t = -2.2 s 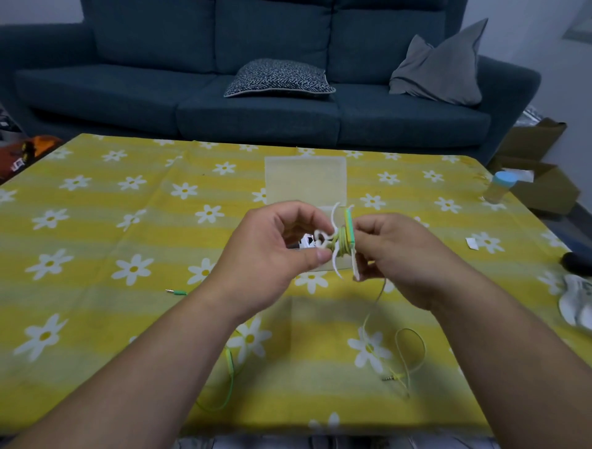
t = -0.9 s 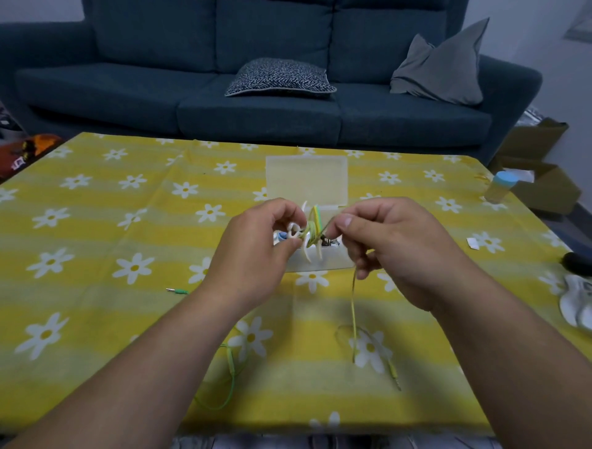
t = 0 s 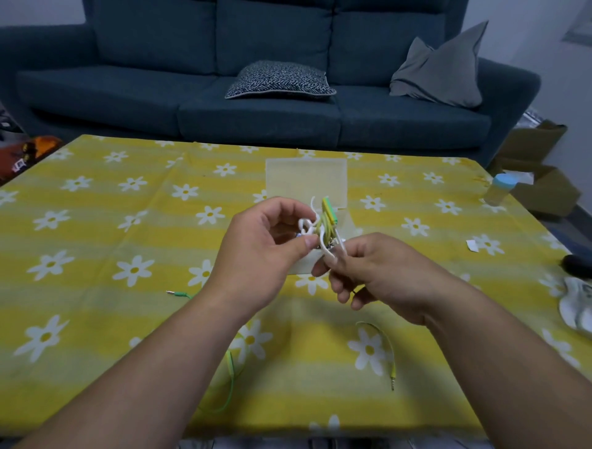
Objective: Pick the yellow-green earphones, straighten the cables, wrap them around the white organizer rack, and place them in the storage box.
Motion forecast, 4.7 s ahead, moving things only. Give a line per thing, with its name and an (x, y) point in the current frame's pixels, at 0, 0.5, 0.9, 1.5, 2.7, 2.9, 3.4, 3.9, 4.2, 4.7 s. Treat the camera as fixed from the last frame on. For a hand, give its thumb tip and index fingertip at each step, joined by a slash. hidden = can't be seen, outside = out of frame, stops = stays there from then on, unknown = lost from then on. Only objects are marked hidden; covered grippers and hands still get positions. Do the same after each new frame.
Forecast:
yellow-green earphones: (328, 221) (315, 229) (348, 261) (299, 220) (341, 246) (321, 214) (308, 225) (340, 257) (335, 255) (317, 237)
white organizer rack: (323, 230) (308, 237) (338, 267) (295, 228) (335, 253) (317, 220) (304, 232) (332, 263) (329, 261) (312, 243)
left hand: (317, 239)/(315, 220) (302, 244)/(307, 229) (329, 268)/(338, 255) (289, 237)/(290, 220) (329, 264)/(331, 242) (311, 233)/(308, 211) (297, 240)/(300, 224) (322, 263)/(335, 250) (321, 263)/(330, 249) (305, 247)/(308, 240)
right hand: (322, 256)/(316, 279) (329, 242)/(321, 265) (349, 217)/(356, 233) (320, 252)/(318, 281) (351, 230)/(345, 249) (332, 254)/(328, 285) (320, 248)/(320, 280) (359, 208)/(355, 232) (348, 213)/(345, 235) (345, 229)/(340, 256)

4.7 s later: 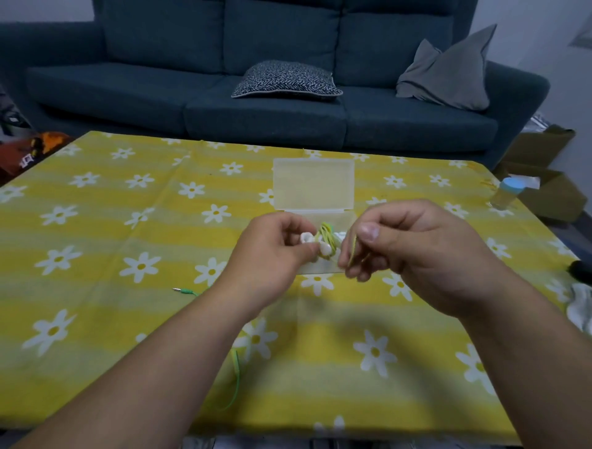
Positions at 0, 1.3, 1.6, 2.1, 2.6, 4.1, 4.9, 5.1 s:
yellow-green earphones: (327, 237) (348, 254) (363, 258) (322, 224) (321, 231) (322, 246) stops
white organizer rack: (321, 243) (340, 259) (354, 264) (317, 230) (313, 238) (326, 241) (321, 236) (328, 238)
left hand: (314, 247)/(317, 240) (332, 254)/(344, 241) (344, 262)/(357, 246) (309, 234)/(314, 216) (304, 244)/(316, 229) (334, 251)/(320, 217) (331, 243)/(318, 205) (334, 247)/(326, 207)
right hand: (356, 230)/(351, 257) (378, 198)/(369, 220) (381, 200)/(371, 212) (330, 266)/(312, 276) (334, 272)/(330, 291) (336, 229)/(331, 212) (328, 242)/(324, 226) (328, 251)/(335, 229)

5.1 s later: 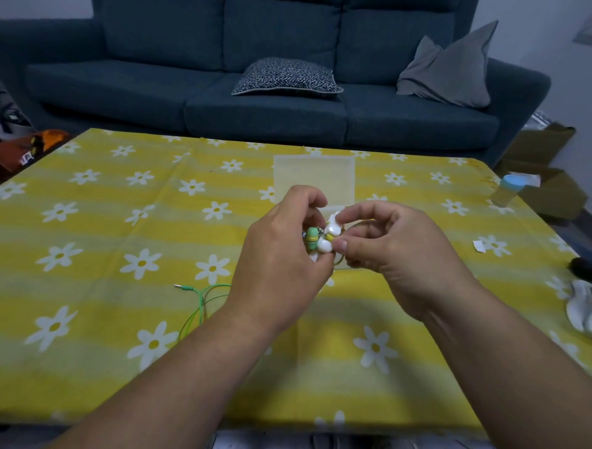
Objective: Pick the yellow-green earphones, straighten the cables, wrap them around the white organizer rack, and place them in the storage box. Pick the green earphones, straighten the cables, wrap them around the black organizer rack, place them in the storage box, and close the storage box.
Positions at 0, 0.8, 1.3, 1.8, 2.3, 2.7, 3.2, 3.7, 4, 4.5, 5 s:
yellow-green earphones: (321, 241) (333, 254) (334, 264) (317, 233) (322, 230) (318, 233) (323, 234) stops
white organizer rack: (329, 233) (348, 244) (340, 260) (324, 230) (323, 227) (318, 229) (321, 235) stops
green earphones: (202, 307) (202, 307) (202, 307) (202, 307) (202, 307) (202, 307) (200, 341) (262, 279) (312, 287) (336, 304) (307, 298)
left hand: (335, 242)/(327, 202) (346, 259)/(350, 227) (326, 256)/(326, 234) (298, 226)/(296, 215) (238, 210)/(236, 197) (202, 219)/(204, 206) (213, 306)/(213, 293) (240, 223)/(240, 228) (222, 190)/(244, 206) (298, 185)/(326, 194) (253, 192)/(280, 192)
right hand: (329, 246)/(335, 225) (337, 260)/(327, 231) (340, 270)/(328, 243) (318, 257)/(316, 219) (321, 235)/(320, 211) (323, 235)/(320, 235) (243, 298)/(229, 289) (376, 268)/(387, 278) (447, 312)/(455, 319) (345, 298)/(314, 264) (342, 303)/(303, 303)

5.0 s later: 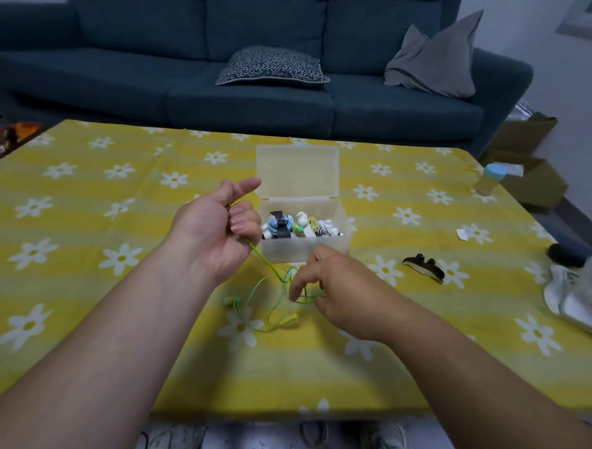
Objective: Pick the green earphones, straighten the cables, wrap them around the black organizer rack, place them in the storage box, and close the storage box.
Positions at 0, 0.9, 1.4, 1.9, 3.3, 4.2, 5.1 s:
green earphones: (280, 287) (318, 260) (347, 185) (317, 234) (310, 268) (316, 269) (340, 248)
black organizer rack: (424, 267) (424, 267) (424, 267) (424, 267) (330, 235) (311, 241) (308, 248)
left hand: (231, 182)/(259, 181) (305, 219)/(299, 232) (227, 172)/(218, 201) (297, 206)/(301, 231) (284, 198)/(297, 229) (307, 227)/(310, 230) (297, 238)/(303, 231)
right hand: (325, 293)/(285, 294) (373, 175)/(365, 185) (458, 182)/(452, 189) (302, 285)/(292, 238) (328, 250)/(345, 241) (323, 246)/(329, 245) (324, 256)/(326, 250)

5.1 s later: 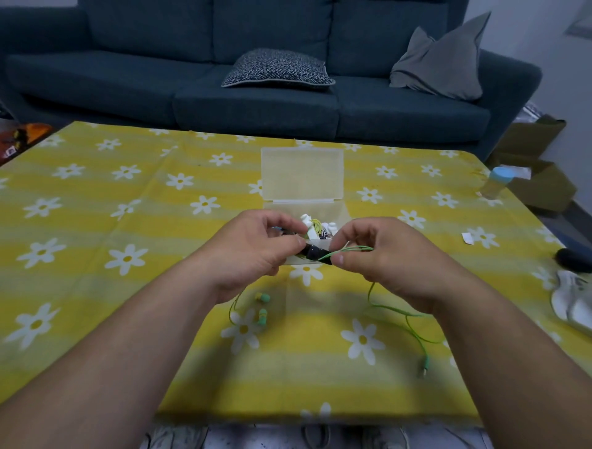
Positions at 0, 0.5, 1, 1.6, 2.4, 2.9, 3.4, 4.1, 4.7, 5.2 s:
green earphones: (344, 252) (346, 260) (338, 248) (331, 263) (349, 227) (389, 225) (348, 259) (348, 238) (358, 232) (366, 225)
black organizer rack: (313, 251) (310, 251) (316, 231) (308, 253) (304, 266) (298, 265) (309, 266) (317, 268) (330, 253) (336, 235)
left hand: (301, 240)/(307, 234) (310, 241)/(317, 223) (324, 239)/(321, 220) (308, 269)/(319, 251) (298, 273)/(311, 255) (291, 267)/(307, 253) (299, 267)/(315, 255) (313, 271)/(329, 258) (320, 258)/(340, 243) (327, 253)/(340, 224)
right hand: (328, 259)/(330, 253) (322, 267)/(318, 272) (315, 245)/(319, 256) (307, 264)/(316, 277) (383, 197)/(383, 212) (472, 187)/(461, 197) (341, 213)/(330, 217) (352, 211)/(355, 228) (364, 201)/(370, 218) (368, 197)/(370, 203)

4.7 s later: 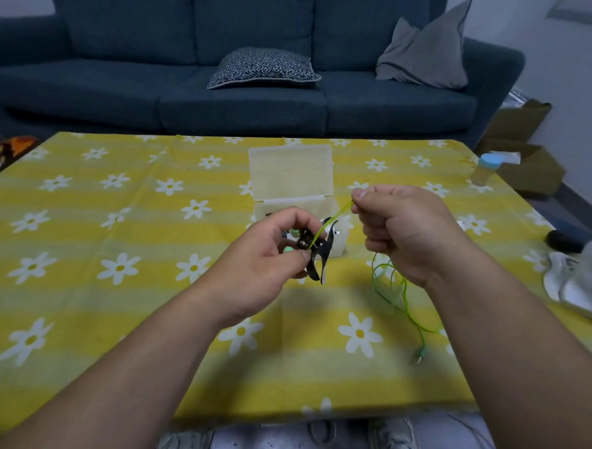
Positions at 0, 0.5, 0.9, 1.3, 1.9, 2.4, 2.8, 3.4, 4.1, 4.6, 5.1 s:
green earphones: (347, 227) (353, 220) (354, 224) (352, 234) (302, 225) (301, 222) (337, 230) (336, 229) (335, 230) (335, 231) (311, 228)
black organizer rack: (317, 250) (321, 232) (326, 239) (328, 247) (297, 215) (291, 215) (325, 242) (323, 243) (325, 241) (326, 242) (311, 224)
left hand: (310, 255)/(329, 239) (316, 250)/(327, 220) (318, 246)/(333, 223) (318, 250)/(337, 231) (285, 219)/(300, 198) (283, 221)/(296, 199) (315, 246)/(332, 228) (314, 245)/(326, 226) (318, 246)/(321, 227) (318, 249)/(321, 229) (297, 231)/(302, 210)
right hand: (351, 195)/(358, 212) (355, 192)/(357, 197) (359, 190)/(363, 201) (359, 188)/(359, 207) (307, 242)/(304, 271) (312, 229)/(306, 250) (344, 195)/(346, 215) (341, 196)/(339, 208) (342, 197)/(336, 208) (341, 201)/(334, 211) (317, 250)/(313, 260)

